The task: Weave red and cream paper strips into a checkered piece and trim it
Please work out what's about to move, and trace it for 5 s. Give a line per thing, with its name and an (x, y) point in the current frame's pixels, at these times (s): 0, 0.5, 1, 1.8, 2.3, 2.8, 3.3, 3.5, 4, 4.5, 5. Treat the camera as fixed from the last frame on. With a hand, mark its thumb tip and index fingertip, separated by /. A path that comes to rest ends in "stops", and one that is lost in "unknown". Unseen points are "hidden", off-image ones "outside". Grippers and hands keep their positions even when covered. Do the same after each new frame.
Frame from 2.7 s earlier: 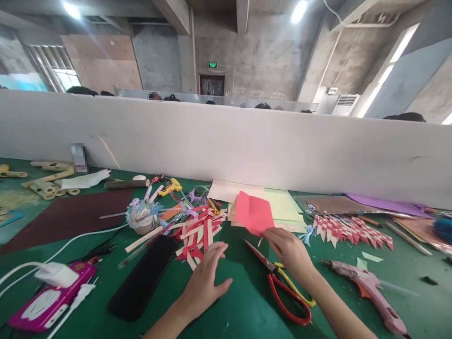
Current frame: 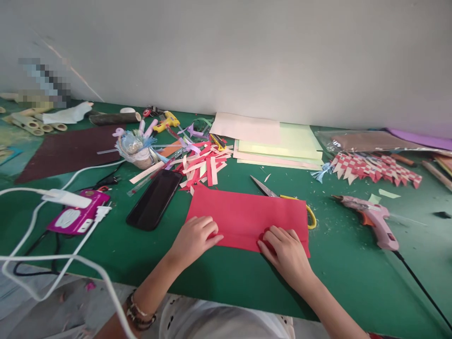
left hand: (223, 232)/(212, 237) (204, 231)/(196, 236) (207, 236)/(216, 229) (216, 286)/(229, 245) (185, 289)/(195, 241) (235, 294)/(242, 247) (223, 286)/(230, 241) (206, 283)/(213, 239) (212, 253)/(210, 233) (234, 237)/(230, 241) (223, 220)/(226, 222)
right hand: (262, 238)/(265, 245) (263, 239)/(266, 247) (262, 238)/(266, 246) (263, 240)/(266, 247) (263, 239)/(266, 247) (260, 245)/(256, 240) (258, 275)/(264, 239) (279, 281)/(285, 247) (276, 262)/(272, 247) (257, 242)/(257, 247) (256, 231)/(255, 235)

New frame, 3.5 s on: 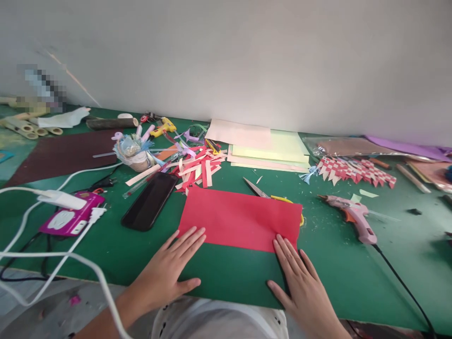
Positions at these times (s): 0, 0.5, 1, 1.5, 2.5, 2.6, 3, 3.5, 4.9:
red paper sheet: (241, 219) (241, 220) (237, 216) (238, 216) (235, 215) (235, 212) (225, 221) (236, 226) (240, 224)
scissors with red and yellow handles: (270, 197) (270, 197) (270, 197) (270, 197) (270, 197) (270, 197) (270, 198) (265, 181) (265, 181)
left hand: (200, 281)/(207, 237) (207, 251)/(204, 232) (228, 235)/(224, 240) (218, 219)/(221, 222) (206, 229)/(213, 219) (206, 225)/(213, 218) (181, 228)/(201, 222) (207, 236)/(220, 228) (215, 229)/(216, 233)
right hand: (271, 277)/(276, 243) (268, 258)/(264, 244) (249, 240)/(250, 245) (249, 229)/(248, 233) (295, 229)/(282, 213) (296, 228)/(283, 214) (282, 210)/(275, 203) (246, 209)/(240, 201) (279, 238)/(277, 244)

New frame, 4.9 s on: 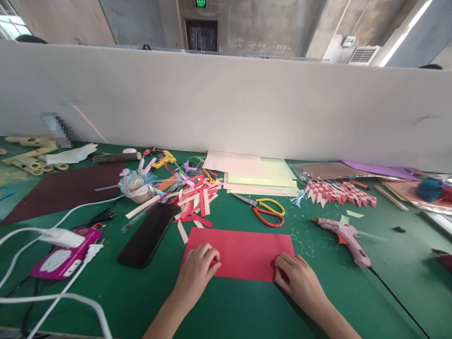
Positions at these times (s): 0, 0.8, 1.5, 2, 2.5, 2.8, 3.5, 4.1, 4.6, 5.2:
red paper sheet: (241, 254) (243, 254) (244, 255) (242, 261) (237, 253) (242, 273) (217, 270) (238, 271) (237, 274) (239, 249)
left hand: (216, 261)/(217, 266) (232, 288)/(237, 266) (194, 295)/(197, 259) (193, 300)/(197, 267) (214, 264)/(219, 269) (243, 256)/(227, 267) (200, 238)/(178, 253) (219, 237)/(223, 242) (218, 228)/(215, 238) (173, 212)/(180, 208)
right hand: (281, 267)/(280, 274) (260, 290)/(253, 256) (290, 317)/(284, 276) (292, 304)/(286, 272) (277, 265)/(265, 265) (250, 254)/(247, 264) (318, 241)/(321, 253) (258, 243)/(264, 256) (257, 239)/(272, 252) (285, 240)/(291, 254)

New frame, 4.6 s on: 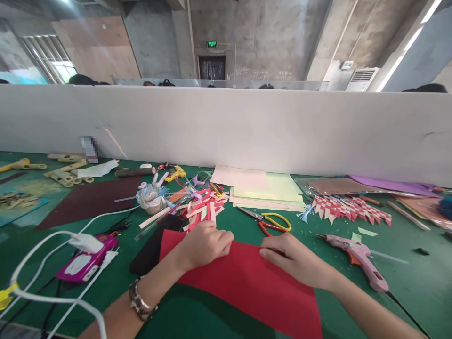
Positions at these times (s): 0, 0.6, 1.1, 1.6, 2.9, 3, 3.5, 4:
red paper sheet: (242, 282) (243, 257) (236, 248) (239, 260) (230, 245) (230, 243) (237, 254) (247, 250)
left hand: (224, 237)/(221, 248) (185, 220)/(191, 217) (222, 253)/(214, 265) (232, 253)/(223, 265) (211, 236)/(210, 244) (209, 231)/(208, 242) (238, 232)/(232, 244) (199, 225)/(197, 239)
right hand: (261, 249)/(276, 263) (286, 250)/(294, 265) (275, 253)/(269, 244) (244, 256)/(243, 266) (266, 235)/(262, 243) (263, 233)/(264, 245) (247, 233)/(249, 243) (271, 231)/(272, 243)

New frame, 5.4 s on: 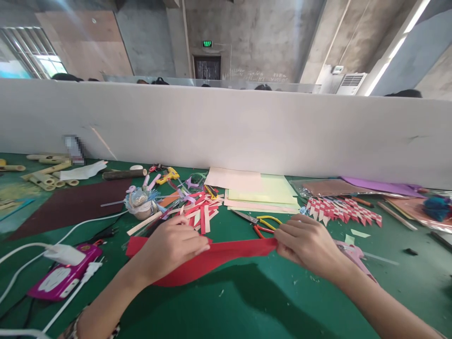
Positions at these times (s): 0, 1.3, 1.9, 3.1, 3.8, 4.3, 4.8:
red paper sheet: (210, 257) (260, 248) (238, 257) (240, 291) (230, 265) (212, 237) (215, 236)
left hand: (208, 242)/(204, 250) (155, 231)/(154, 242) (213, 273)/(225, 248) (178, 254)/(154, 263) (210, 231)/(222, 225) (221, 196)/(220, 200) (210, 192)/(216, 197)
right hand: (285, 232)/(289, 247) (308, 247)/(328, 261) (253, 267)/(256, 255) (299, 258)/(326, 272) (281, 219)/(260, 222) (262, 194)/(246, 191) (252, 181)/(251, 178)

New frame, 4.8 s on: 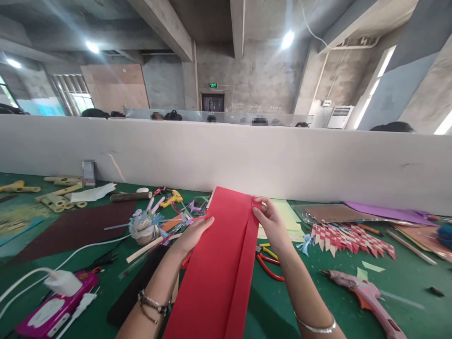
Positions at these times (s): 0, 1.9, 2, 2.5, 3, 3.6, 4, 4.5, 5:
red paper sheet: (218, 264) (227, 269) (223, 267) (219, 281) (214, 286) (211, 293) (215, 312) outside outside
right hand: (253, 207)/(253, 203) (259, 206)/(265, 221) (260, 206)/(266, 221) (236, 218)/(240, 231) (232, 219)/(234, 234) (231, 222)/(233, 237) (233, 225)/(237, 239) (243, 258)/(243, 265) (230, 270)/(235, 261)

